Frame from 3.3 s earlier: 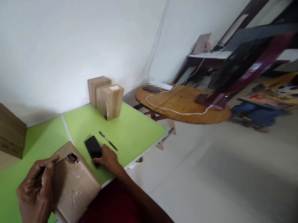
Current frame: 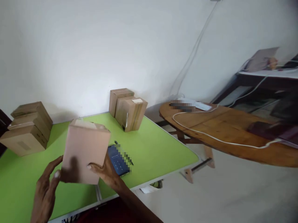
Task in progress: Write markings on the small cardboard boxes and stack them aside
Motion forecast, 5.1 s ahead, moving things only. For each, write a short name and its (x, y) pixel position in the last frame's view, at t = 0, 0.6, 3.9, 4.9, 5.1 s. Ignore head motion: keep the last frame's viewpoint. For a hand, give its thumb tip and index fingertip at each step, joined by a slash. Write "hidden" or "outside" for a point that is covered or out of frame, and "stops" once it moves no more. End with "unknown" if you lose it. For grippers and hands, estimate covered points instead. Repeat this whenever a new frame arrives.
small taped cardboard box: (85, 152) hidden (41, 148) stops
long cardboard box with white label: (133, 114) (133, 114) (87, 167) (87, 162) (91, 167)
right hand: (87, 167)/(91, 146) (95, 161)/(92, 153) (107, 147)/(88, 160) (101, 153)/(96, 154) unknown

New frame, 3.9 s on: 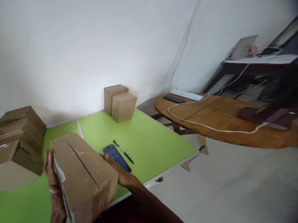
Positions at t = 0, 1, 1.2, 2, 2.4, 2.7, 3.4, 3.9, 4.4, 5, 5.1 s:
black and grey pen: (123, 152) (123, 152) (123, 152) (123, 152) (123, 152) (123, 152) (123, 152) (120, 146) (116, 168) (110, 166) (113, 164)
long cardboard box with white label: (84, 177) (84, 169) (89, 174) (91, 185) (85, 182) (82, 179) (85, 182) (82, 185) (87, 190) stops
left hand: (49, 188)/(50, 153) (67, 167)/(72, 161) (76, 170)/(74, 162) (90, 181)/(65, 158) (77, 174)/(58, 155) (76, 175)/(57, 157) (86, 177)/(59, 154) (79, 177)/(59, 158) (84, 184)/(63, 160) (79, 187)/(60, 163) (80, 187)/(60, 163)
right hand: (104, 153)/(84, 168) (99, 158)/(94, 158) unknown

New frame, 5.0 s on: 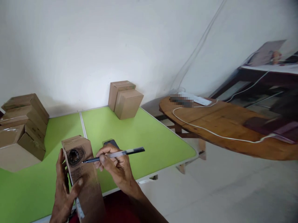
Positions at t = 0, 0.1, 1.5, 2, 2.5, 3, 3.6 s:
black and grey pen: (114, 155) (117, 153) (129, 142) stops
long cardboard box with white label: (84, 178) (84, 177) (80, 175) (75, 162) (88, 175) (83, 177) (84, 181)
right hand: (99, 155)/(95, 159) (100, 152)/(97, 157) (92, 166)/(78, 151) (91, 163)/(80, 153) (82, 163)/(82, 137) (78, 170)/(83, 142) (107, 153)/(116, 146)

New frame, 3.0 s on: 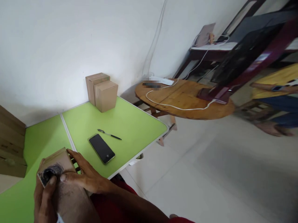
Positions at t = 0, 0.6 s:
left hand: (52, 171)/(48, 160) (64, 183)/(60, 172)
right hand: (57, 182)/(63, 149) (93, 152)/(101, 142)

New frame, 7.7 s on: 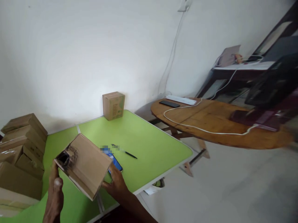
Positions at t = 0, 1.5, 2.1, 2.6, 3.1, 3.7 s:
black and grey pen: (125, 152) (120, 144) (141, 144) (114, 166) (123, 156) (122, 127)
small plain cardboard box: (85, 165) (97, 178) (98, 179) (98, 184) (98, 184) (93, 181)
left hand: (61, 172)/(63, 155) (91, 171)/(79, 153) (88, 172)/(79, 153) (92, 177)/(81, 155) (88, 178)/(78, 155) (85, 173)/(74, 157)
right hand: (94, 182)/(97, 172) (118, 148)/(119, 144) (127, 142)/(125, 148) (100, 173)/(93, 173) (106, 158)/(105, 164) (121, 136)/(120, 139)

